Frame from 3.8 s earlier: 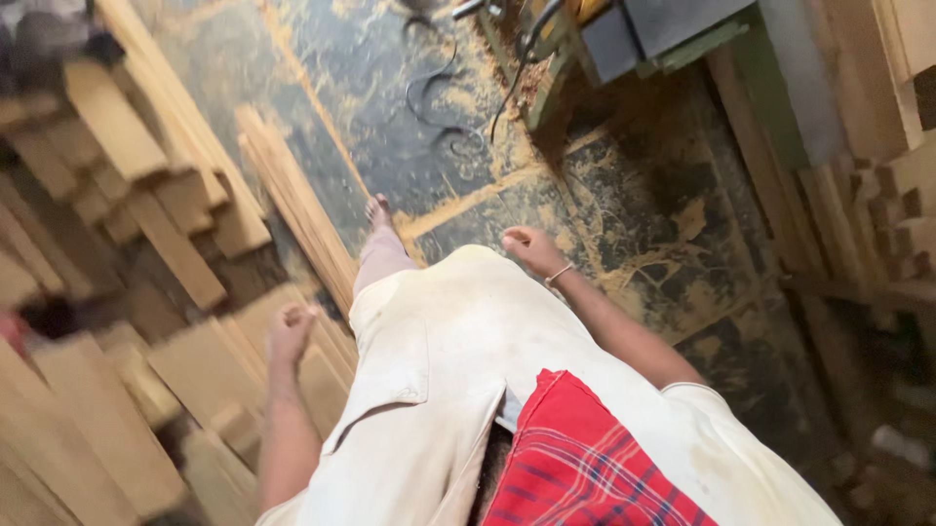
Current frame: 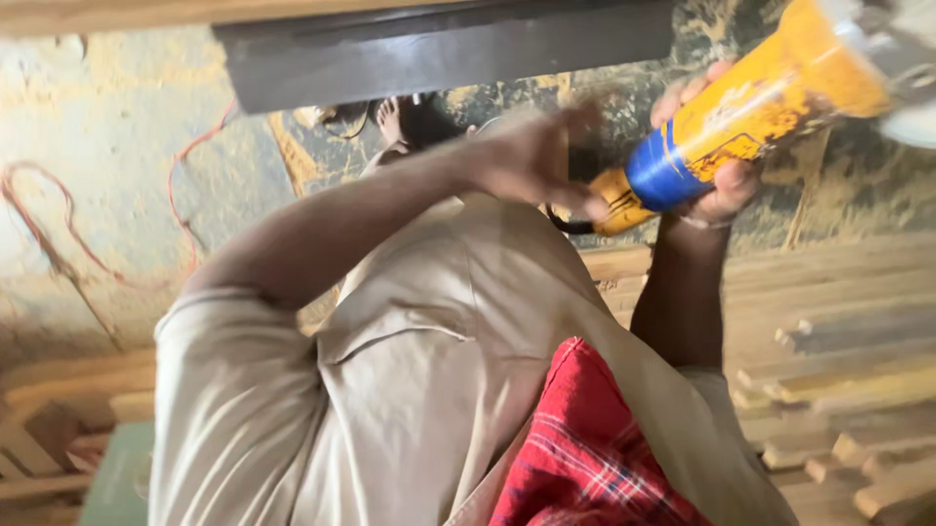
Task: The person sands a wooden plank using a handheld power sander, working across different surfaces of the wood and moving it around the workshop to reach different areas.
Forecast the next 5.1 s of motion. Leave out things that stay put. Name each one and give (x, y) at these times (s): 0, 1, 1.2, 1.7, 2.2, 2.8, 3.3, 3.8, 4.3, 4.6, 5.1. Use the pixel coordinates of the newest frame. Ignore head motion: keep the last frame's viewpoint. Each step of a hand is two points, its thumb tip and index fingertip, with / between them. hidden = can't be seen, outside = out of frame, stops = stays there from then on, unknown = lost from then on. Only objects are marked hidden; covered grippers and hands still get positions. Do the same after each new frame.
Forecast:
yellow handheld disc sander: (768, 99) (333, 115) (204, 147) (161, 128) (244, 121) (566, 95) (807, 106) (659, 97) (393, 111) (191, 135) (158, 149)
left hand: (587, 218)/(601, 100) (350, 171)/(378, 115) (229, 165)/(246, 135) (178, 146)/(195, 121) (261, 137)/(272, 112) (587, 110)/(574, 85) (858, 96)/(809, 84) (676, 123)/(665, 97) (409, 130)/(411, 102) (205, 151)/(230, 127) (166, 164)/(181, 136)
right hand: (725, 162)/(720, 67) (341, 191)/(347, 98) (234, 211)/(204, 106) (185, 190)/(166, 92) (275, 182)/(255, 87) (573, 148)/(596, 55) (817, 129)/(833, 66) (671, 144)/(683, 59) (415, 172)/(412, 72) (236, 192)/(203, 98) (213, 213)/(149, 101)

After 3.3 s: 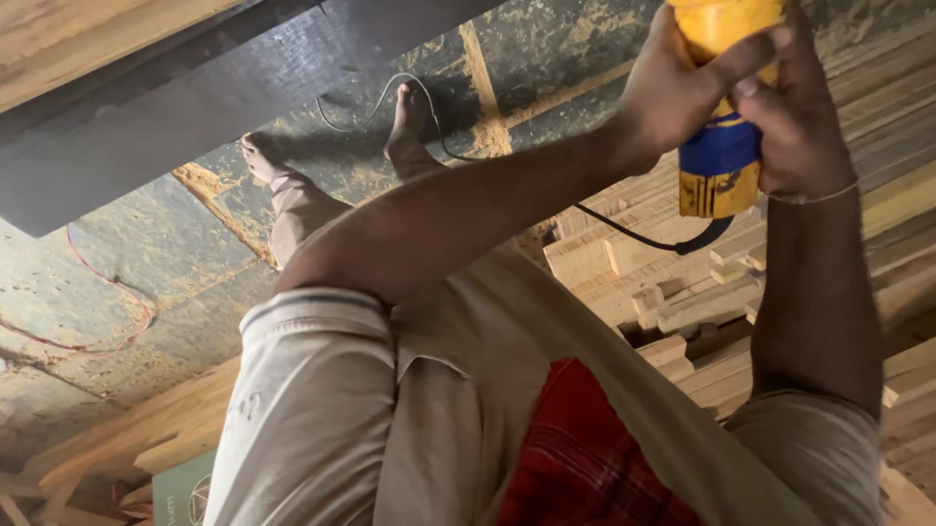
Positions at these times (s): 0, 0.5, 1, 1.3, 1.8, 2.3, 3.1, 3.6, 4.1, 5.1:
yellow handheld disc sander: (724, 58) (548, 112) (251, 232) (47, 321) (21, 348) (138, 308) (167, 251) (451, 137) (722, 56) (425, 166)
left hand: (780, 43)/(725, 14) (576, 137)/(560, 90) (277, 255)/(268, 208) (70, 340)/(86, 291) (36, 367)/(38, 318) (175, 325)/(163, 283) (197, 271)/(199, 224) (485, 170)/(462, 116) (754, 90)/(714, 45) (460, 195)/(443, 146)
right hand: (736, 101)/outside (573, 179)/(561, 72) (305, 288)/(249, 190) (131, 354)/(32, 287) (122, 377)/outside (202, 370)/(111, 287) (235, 318)/(140, 228) (481, 225)/(480, 101) (704, 156)/(758, 15) (458, 243)/(440, 142)

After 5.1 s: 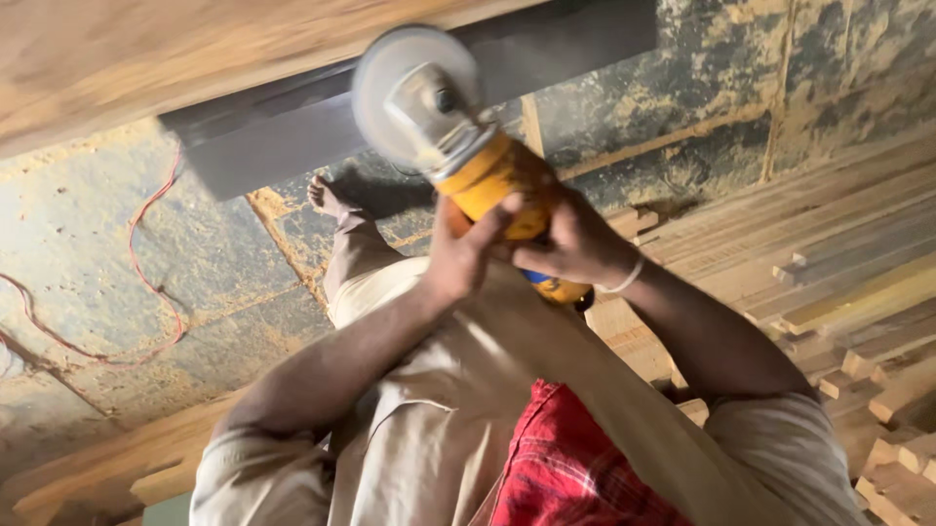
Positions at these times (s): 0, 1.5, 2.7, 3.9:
yellow handheld disc sander: (483, 175) (156, 251) (576, 122) (394, 175)
left hand: (511, 202)/(498, 163) (217, 258)/(207, 221) (603, 160)/(562, 100) (456, 202)/(427, 164)
right hand: (500, 248)/(501, 155) (175, 299)/(109, 241) (550, 169)/(577, 106) (397, 235)/(397, 174)

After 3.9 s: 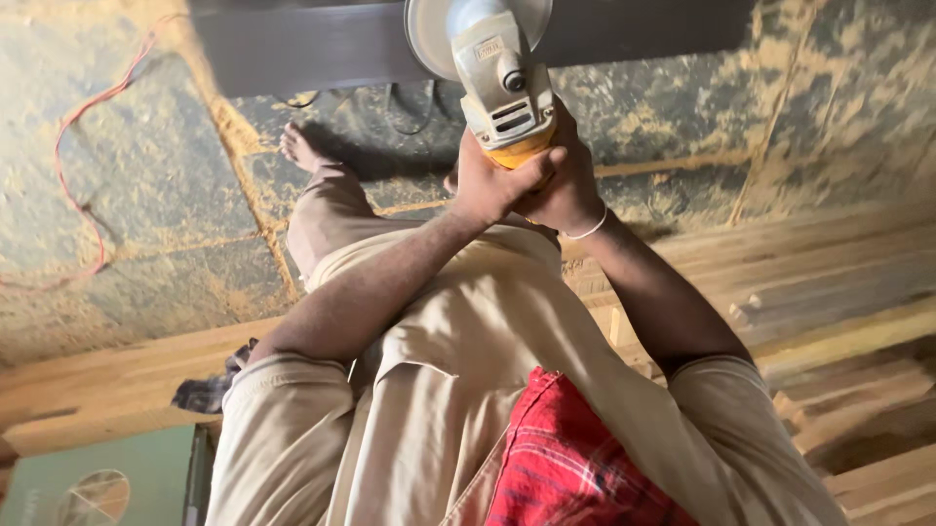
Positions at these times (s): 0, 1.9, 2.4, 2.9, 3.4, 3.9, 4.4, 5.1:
yellow handheld disc sander: (506, 114) (815, 209) (812, 223) (766, 121) (522, 71) (294, 96) (330, 58) (306, 71)
long wooden plank with notched end: hidden outside outside (477, 30) stops
left hand: (558, 157)/(536, 112) outside outside (465, 3)/outside (541, 93)/(563, 91) (218, 63)/(252, 49) (332, 57)/(341, 33) (272, 60)/(305, 36)
right hand: (491, 178)/(520, 110) (734, 217)/(781, 213) (739, 228)/(787, 218) (701, 184)/(740, 136) (516, 156)/(535, 70) (252, 82)/(245, 37) (348, 91)/outside (332, 109)/(323, 22)

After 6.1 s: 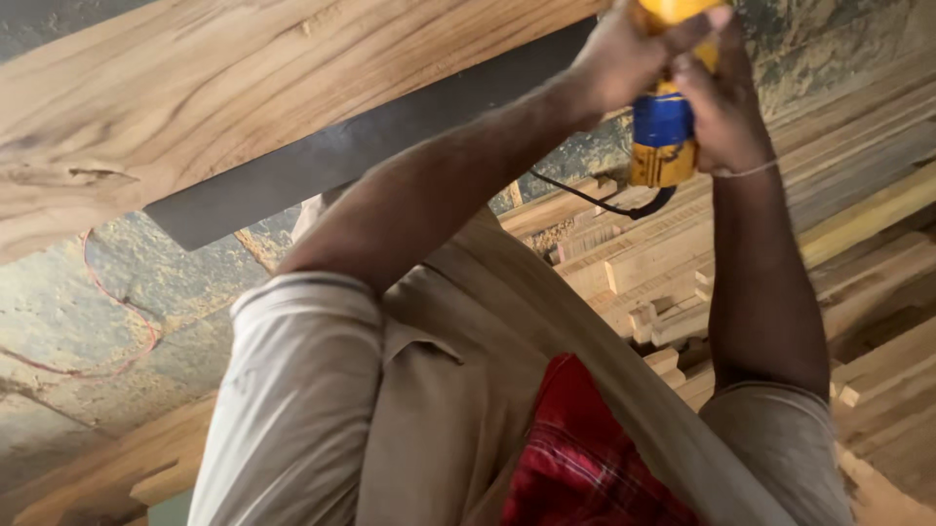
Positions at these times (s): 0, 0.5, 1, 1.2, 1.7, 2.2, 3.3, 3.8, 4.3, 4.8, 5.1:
yellow handheld disc sander: (673, 58) (381, 163) (52, 286) (64, 291) (395, 177) (622, 112) (22, 263) (336, 145) (699, 120) (566, 83) (684, 105)
left hand: (718, 28)/(689, 21) (408, 189)/(402, 142) outside/(31, 253) (49, 306)/(86, 260) (419, 215)/(428, 170) (658, 148)/(651, 115) outside (343, 150)/(373, 118) (727, 65)/(706, 73) (587, 91)/(585, 82) (698, 75)/(675, 85)
right hand: (673, 67)/(692, 4) (414, 215)/(398, 137) (80, 303)/(24, 261) (128, 314)/(51, 251) (418, 227)/(417, 152) (616, 179)/(627, 108) outside (364, 202)/(357, 107) (729, 102)/(724, 42) (600, 159)/(616, 79) (696, 136)/(708, 69)

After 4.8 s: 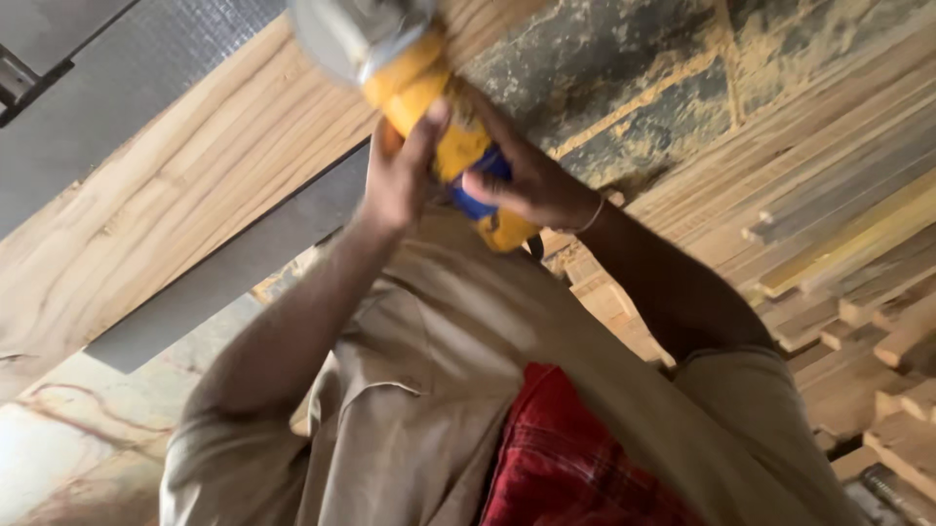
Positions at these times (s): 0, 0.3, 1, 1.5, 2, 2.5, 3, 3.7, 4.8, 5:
yellow handheld disc sander: (424, 105) (582, 67) (542, 95) (479, 114) (280, 227) (33, 403) (332, 172) (603, 67) (412, 77) (541, 57)
left hand: (449, 104)/(462, 86) (588, 29)/(584, 39) (570, 106)/(569, 85) (498, 122)/(496, 102) (291, 238)/(305, 198) outside/(29, 372) (322, 150)/(339, 123) (634, 12)/(636, 16) (271, 245)/(145, 197) (266, 246)/(147, 183)
right hand: (476, 173)/(476, 81) (581, 111)/(597, 19) (563, 166)/(580, 76) (501, 185)/(513, 88) (329, 290)/(302, 197) (107, 410)/(43, 345) (345, 235)/(333, 132) (614, 84)/(604, 33) (437, 167)/(440, 56) (522, 118)/(554, 6)

